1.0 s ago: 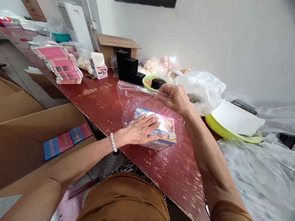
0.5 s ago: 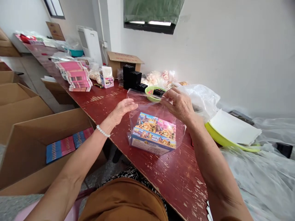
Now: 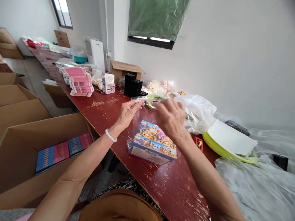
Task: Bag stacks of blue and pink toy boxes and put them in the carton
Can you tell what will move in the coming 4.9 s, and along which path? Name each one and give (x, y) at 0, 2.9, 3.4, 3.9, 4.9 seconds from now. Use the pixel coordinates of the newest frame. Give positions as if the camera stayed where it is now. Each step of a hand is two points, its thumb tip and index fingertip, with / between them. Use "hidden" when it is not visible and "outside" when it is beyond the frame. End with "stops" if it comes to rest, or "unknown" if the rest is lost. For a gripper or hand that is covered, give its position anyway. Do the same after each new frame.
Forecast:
stack of blue and pink toy boxes: (153, 143) (153, 143) (153, 143) (156, 140) (158, 139)
clear plastic bag: (152, 129) (160, 129) (158, 131) (153, 128) (156, 134)
left hand: (144, 101)/(144, 104) (149, 98)/(142, 98) (134, 100)/(138, 92) (155, 149)/(162, 145) (157, 144)/(159, 137)
right hand: (156, 105)/(152, 104) (259, 213)/(265, 202) (169, 106)/(167, 97) (170, 105)/(166, 107) (157, 148)/(154, 150)

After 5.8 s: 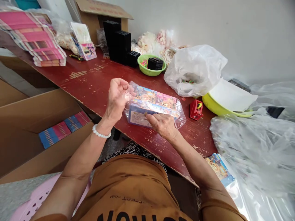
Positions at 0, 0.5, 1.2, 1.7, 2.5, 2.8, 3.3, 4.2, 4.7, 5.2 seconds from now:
stack of blue and pink toy boxes: (153, 107) (152, 107) (153, 110) (147, 112) (158, 114) (155, 106) (156, 107) (156, 105) (157, 106) (158, 107)
clear plastic bag: (153, 106) (151, 106) (153, 109) (144, 111) (155, 114) (153, 106) (153, 107) (153, 103) (155, 104) (156, 106)
left hand: (131, 89)/(127, 83) (126, 100)/(122, 83) (121, 102)/(124, 94) (112, 100)/(115, 89) (155, 112)/(154, 99) (158, 110)/(156, 94) (158, 110)/(158, 93) (154, 113)/(156, 98) (153, 114)/(156, 97) (150, 115)/(156, 99)
right hand: (149, 116)/(146, 117) (149, 116)/(147, 117) (149, 117)/(146, 120) (152, 122)/(140, 122) (148, 137)/(133, 135) (188, 118)/(193, 115) (176, 127)/(178, 132) (169, 110)/(168, 108) (176, 122)/(191, 100) (189, 115)/(196, 106)

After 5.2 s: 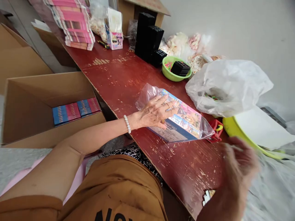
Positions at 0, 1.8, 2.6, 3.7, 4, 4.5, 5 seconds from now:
stack of blue and pink toy boxes: (176, 118) (166, 117) (168, 122) (132, 117) (118, 120) (60, 98) (61, 107)
clear plastic bag: (174, 117) (163, 114) (166, 122) (131, 117) (118, 120) (61, 100) (62, 108)
right hand: (212, 139)/(223, 131) (169, 127)/(174, 101) (154, 148)/(155, 137) (149, 125)/(150, 113) (144, 120)/(143, 108) (102, 92)/(107, 86) (101, 89)/(105, 83)

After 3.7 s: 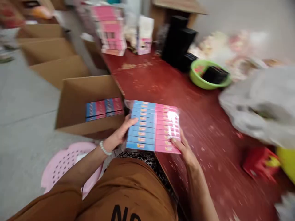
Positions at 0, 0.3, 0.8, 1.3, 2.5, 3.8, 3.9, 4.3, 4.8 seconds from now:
stack of blue and pink toy boxes: (153, 127) (138, 127) (92, 96) (92, 103) (95, 102) stops
clear plastic bag: (153, 126) (138, 127) (93, 98) (92, 104) (95, 103) stops
left hand: (140, 119)/(141, 115) (120, 121)/(128, 114) (83, 95)/(88, 96) (94, 103)/(89, 98) (113, 61)/(105, 54) (134, 89)/(132, 83) (134, 89)/(132, 83) (135, 88)/(132, 82) (132, 90)/(131, 83)
right hand: (171, 138)/(173, 124) (165, 131)/(165, 117) (126, 95)/(131, 90) (126, 92)/(130, 87) (123, 91)/(126, 86) unknown

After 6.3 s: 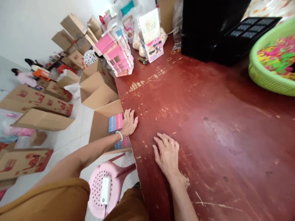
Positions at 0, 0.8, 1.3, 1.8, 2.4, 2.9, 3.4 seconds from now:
left hand: (135, 117)/(133, 111) (136, 117)/(132, 111) (138, 115)/(136, 108) (114, 182)/(102, 181) (115, 184)/(109, 180) unknown
right hand: (156, 143)/(153, 137) (156, 146)/(152, 141) (158, 146)/(157, 141) (128, 191)/(125, 188) (152, 183)/(154, 184) unknown

